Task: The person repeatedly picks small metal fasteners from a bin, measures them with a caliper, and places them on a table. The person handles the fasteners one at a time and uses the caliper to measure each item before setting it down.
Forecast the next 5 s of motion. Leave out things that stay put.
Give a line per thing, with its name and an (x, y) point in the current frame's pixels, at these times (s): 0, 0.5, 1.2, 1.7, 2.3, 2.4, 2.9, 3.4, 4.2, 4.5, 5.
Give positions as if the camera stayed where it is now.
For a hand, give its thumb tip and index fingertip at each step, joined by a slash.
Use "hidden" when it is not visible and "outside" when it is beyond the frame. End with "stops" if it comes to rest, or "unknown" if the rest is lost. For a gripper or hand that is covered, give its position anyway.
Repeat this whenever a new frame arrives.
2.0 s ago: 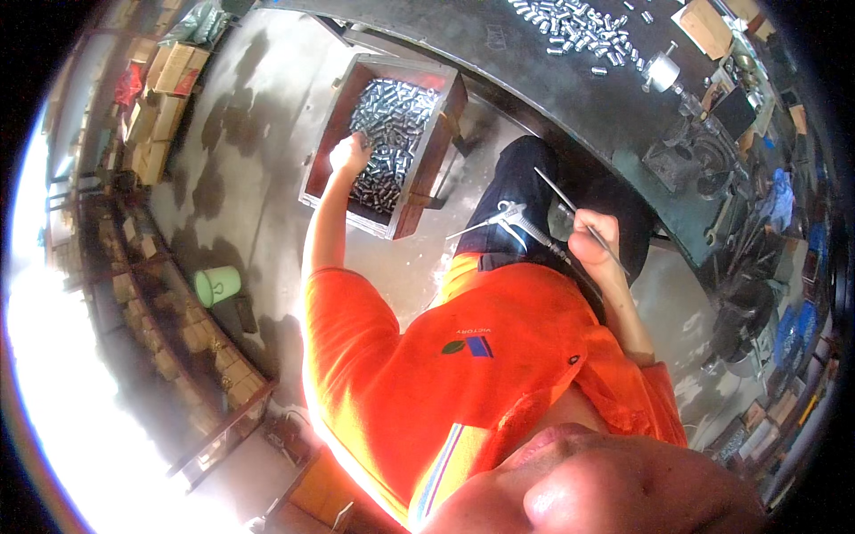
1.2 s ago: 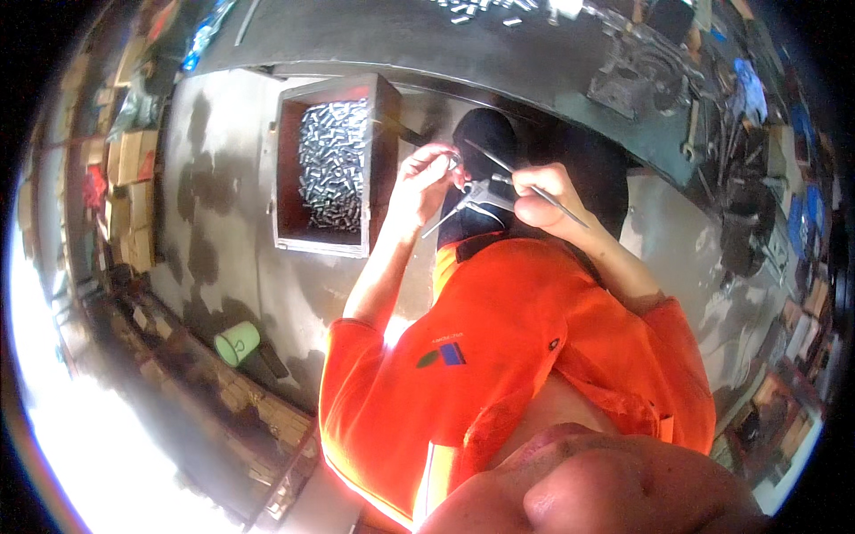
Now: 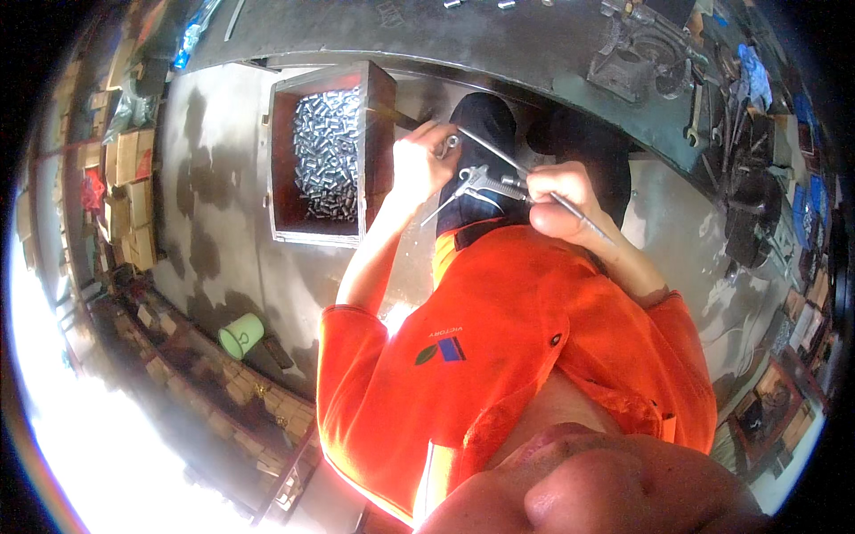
long thin metal rod: (534, 182) (516, 180) (535, 161) (541, 167) (536, 168) (537, 168) (537, 168) (523, 176) (537, 168) (533, 189) (528, 158)
short metal plug gauge: (516, 183) (493, 179) (513, 158) (522, 165) (517, 166) (517, 165) (518, 166) (497, 171) (516, 165) (509, 193) (503, 159)
small silver fastener: (452, 142) (448, 146) (452, 0) hidden hidden hidden hidden hidden hidden hidden hidden
small silver fastener: hidden hidden hidden hidden hidden hidden (324, 145) (461, 164) (449, 142) (441, 143) (435, 125)
left hand: (455, 148)/(454, 134) (456, 146)/(458, 134) (461, 5)/outside (326, 93)/(322, 81) (345, 158)/(337, 156) (343, 156)/(334, 157) (336, 144)/(335, 150) (448, 150)/(468, 167) (462, 153)/(456, 139) (449, 148)/(448, 135) (445, 130)/(440, 115)
right hand: (536, 211)/(557, 202) (506, 196)/(524, 195) (535, 185)/(552, 183) (537, 192)/(562, 186) (535, 191)/(554, 185) (536, 191)/(555, 185) (538, 192)/(555, 188) (516, 197)/(533, 194) (533, 194)/(553, 191) (531, 218)/(554, 211) (521, 182)/(539, 183)

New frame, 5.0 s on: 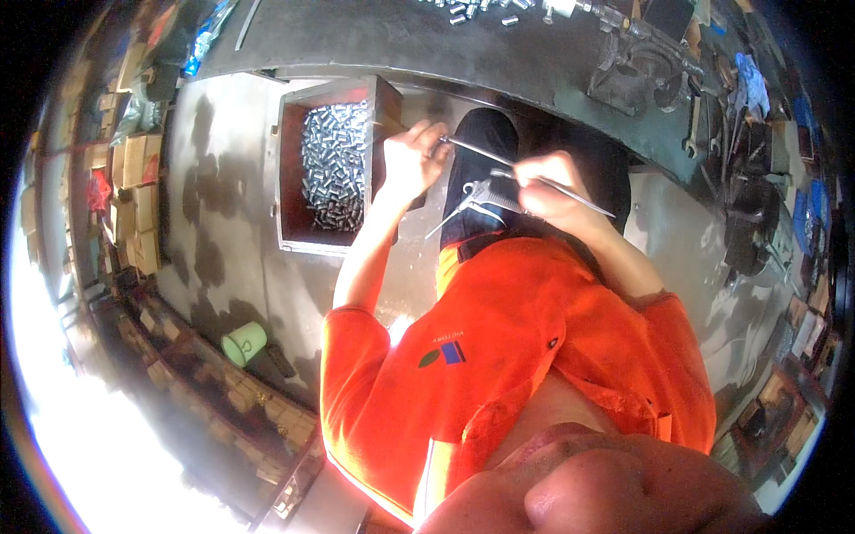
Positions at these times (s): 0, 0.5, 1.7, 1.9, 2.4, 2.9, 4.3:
long thin metal rod: (529, 172) (540, 175) (537, 179) (531, 180) (529, 179) (524, 178) (557, 162)
short metal plug gauge: (505, 174) (520, 175) (518, 178) (510, 179) (502, 174) (502, 173) (535, 158)
small silver fastener: (440, 140) outside hidden hidden hidden hidden hidden
small silver fastener: hidden hidden (332, 163) (338, 158) (469, 167) (487, 169) outside
left hand: (450, 145)/(445, 131) outside (330, 160)/(334, 159) (323, 158)/(330, 154) (452, 152)/(472, 169) (493, 176)/(494, 164) outside
right hand: (523, 196)/(540, 197) (540, 197)/(554, 196) (534, 203)/(553, 198) (528, 204)/(546, 199) (519, 202)/(537, 199) (509, 199)/(529, 196) (553, 185)/(572, 183)

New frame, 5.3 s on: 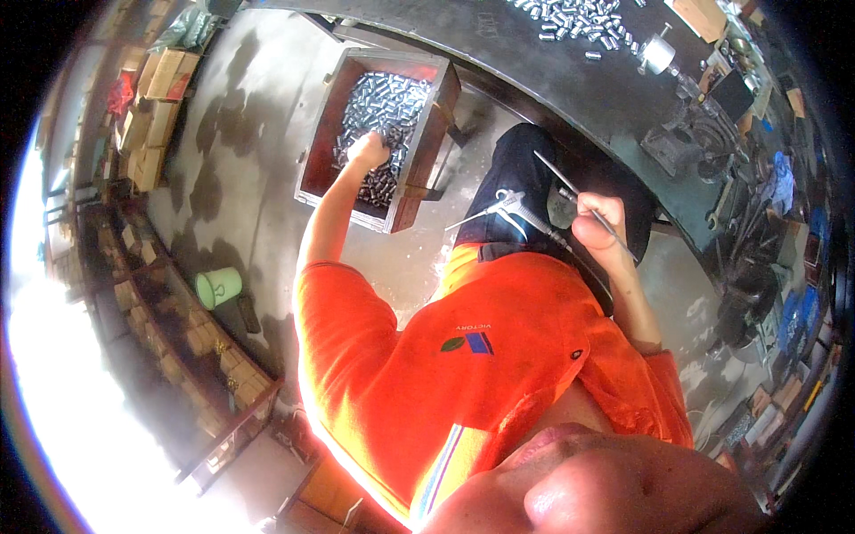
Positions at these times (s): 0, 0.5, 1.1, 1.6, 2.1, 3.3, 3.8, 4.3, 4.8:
long thin metal rod: (586, 203) (582, 203) (564, 204) (563, 204) (584, 205) (607, 199) (589, 183) (584, 169) (590, 179)
short metal plug gauge: (568, 195) (565, 197) (542, 192) (544, 195) (564, 193) (589, 190) (577, 177) (575, 175) (584, 176)
small silver fastener: hidden (381, 125) (521, 184) (534, 191) (513, 155) (553, 11) hidden hidden hidden
left hand: (387, 149)/(380, 150) (383, 130)/(388, 124) (517, 193)/(526, 179) (535, 183)/(538, 185) (520, 167)/(523, 157) (564, 24)/(558, 9) (582, 167)/(579, 180) (558, 152)/(579, 161) (449, 128)/(456, 126)
right hand: (577, 224)/(595, 226) (573, 225)/(591, 225) (547, 219)/(566, 219) (546, 218)/(559, 221) (571, 221)/(586, 228) (594, 215)/(611, 222) (578, 191)/(586, 200) (581, 189)/(595, 198) (589, 194)/(605, 205)

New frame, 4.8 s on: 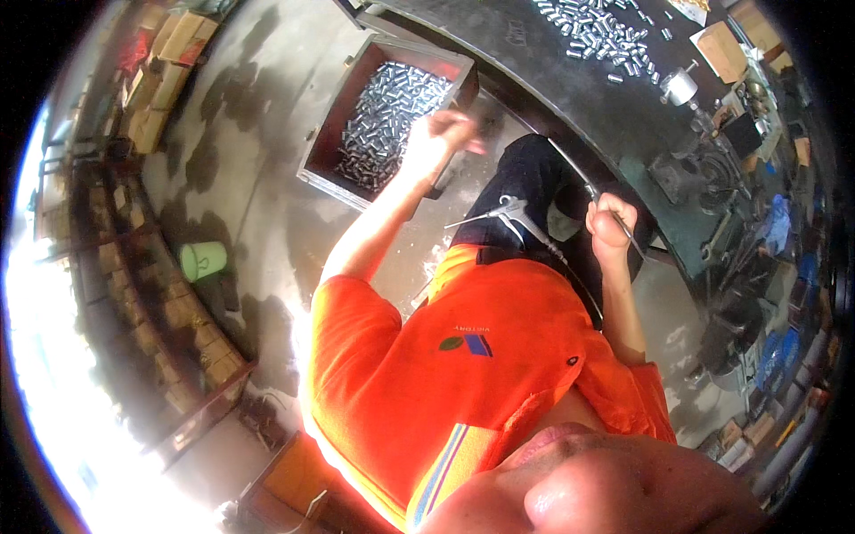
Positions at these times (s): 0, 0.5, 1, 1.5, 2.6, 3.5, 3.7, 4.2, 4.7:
long thin metal rod: (597, 196) (590, 204) (572, 209) (567, 218) (594, 222) (571, 201) (619, 207) (608, 210) (600, 207)
short metal plug gauge: (592, 192) (578, 196) (557, 202) (548, 206) (575, 207) (553, 188) (605, 198) (599, 205) (588, 200)
small silver fastener: hidden hidden (486, 168) (535, 198) (527, 162) (548, 175) (569, 104) hidden hidden
left hand: (468, 126)/(474, 126) (382, 156)/(385, 148) (479, 160)/(488, 159) (539, 185)/(534, 201) (533, 177)/(540, 165) (549, 179)/(557, 165) (569, 110)/(572, 97) (467, 53)/(465, 44) (392, 156)/(388, 143)
right hand: (594, 210)/(608, 223) (580, 211)/(597, 226) (564, 229)/(579, 233) (554, 233)/(568, 234) (578, 235)/(593, 243) (558, 209)/(569, 215) (607, 224)/(620, 233) (598, 231)/(613, 240) (589, 227)/(605, 233)

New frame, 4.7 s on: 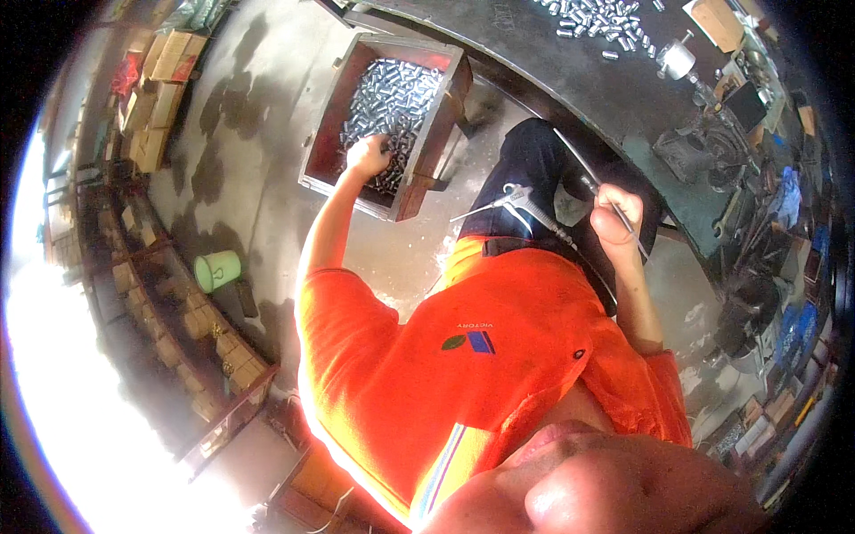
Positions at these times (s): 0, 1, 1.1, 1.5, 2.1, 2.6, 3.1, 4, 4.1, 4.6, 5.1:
long thin metal rod: (604, 191) (578, 196) (572, 195) (563, 199) (590, 209) (561, 197) (627, 189) (593, 197) (597, 200) (583, 198) (567, 198)
short metal plug gauge: (590, 184) (559, 188) (552, 185) (546, 192) (572, 202) (593, 190) (613, 180) (575, 187) (579, 190) (566, 192) (547, 189)
small silver fastener: hidden (475, 138) (506, 160) (535, 187) (511, 145) (527, 160) (584, 24) hidden hidden hidden hidden
small silver fastener: hidden hidden hidden hidden hidden hidden hidden hidden hidden (455, 123) (532, 180)
left hand: (392, 153)/(387, 141) (460, 127)/(475, 137) (497, 145)/(510, 165) (535, 178)/(535, 183) (516, 152)/(517, 141) (526, 170)/(533, 155) (584, 34)/(582, 18) (392, 142)/(382, 135) (395, 135)/(382, 131) (460, 136)/(458, 122) (532, 194)/(540, 179)
right hand: (593, 213)/(612, 217) (566, 214)/(585, 216) (560, 213)/(579, 216) (548, 213)/(563, 216) (580, 232)/(600, 234) (551, 214)/(562, 217) (613, 210)/(627, 217) (584, 216)/(601, 218) (587, 219)/(604, 222) (573, 219)/(591, 221) (550, 213)/(564, 215)

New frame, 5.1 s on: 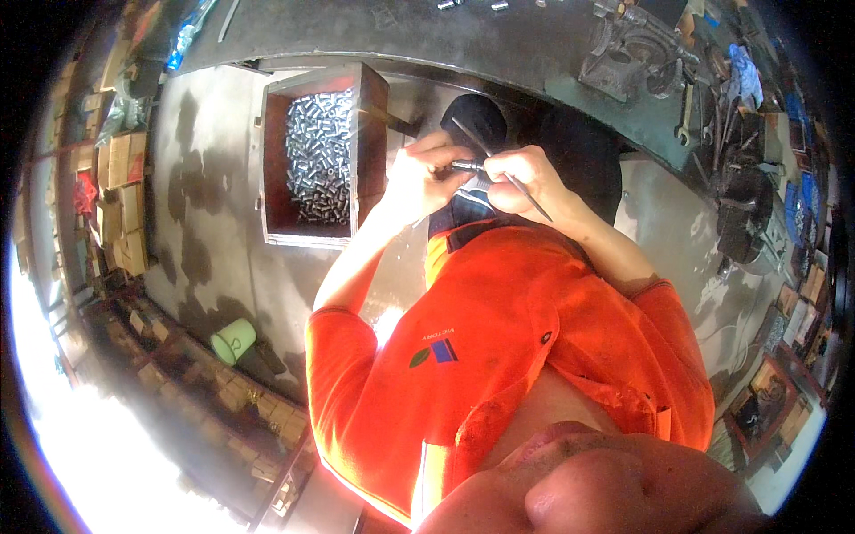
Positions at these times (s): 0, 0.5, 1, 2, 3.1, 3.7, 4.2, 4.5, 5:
long thin metal rod: (502, 168) (510, 161) (514, 180) (525, 163) (521, 165) (524, 171) (508, 167) (499, 170) (509, 164)
short metal plug gauge: (480, 167) (490, 159) (494, 187) (502, 164) (507, 168) (507, 170) (482, 166) (477, 169) (488, 164)
small silver fastener: (462, 164) (467, 153) (431, 137) outside hidden hidden hidden hidden hidden
small silver fastener: hidden hidden hidden hidden hidden hidden (423, 154) (458, 168) (467, 158)
left hand: (468, 177)/(469, 160) (481, 164)/(486, 154) (436, 144)/(434, 128) (445, 9)/outside (341, 156)/(328, 155) (333, 160)/(327, 159) (433, 167)/(428, 152) (466, 179)/(465, 162) (478, 169)/(480, 159)
right hand: (492, 189)/(506, 185) (501, 180)/(521, 178) (515, 209)/(535, 202) (518, 186)/(539, 185) (524, 194)/(543, 187) (523, 196)/(540, 189) (499, 190)/(521, 183) (489, 194)/(504, 187) (497, 182)/(518, 181)

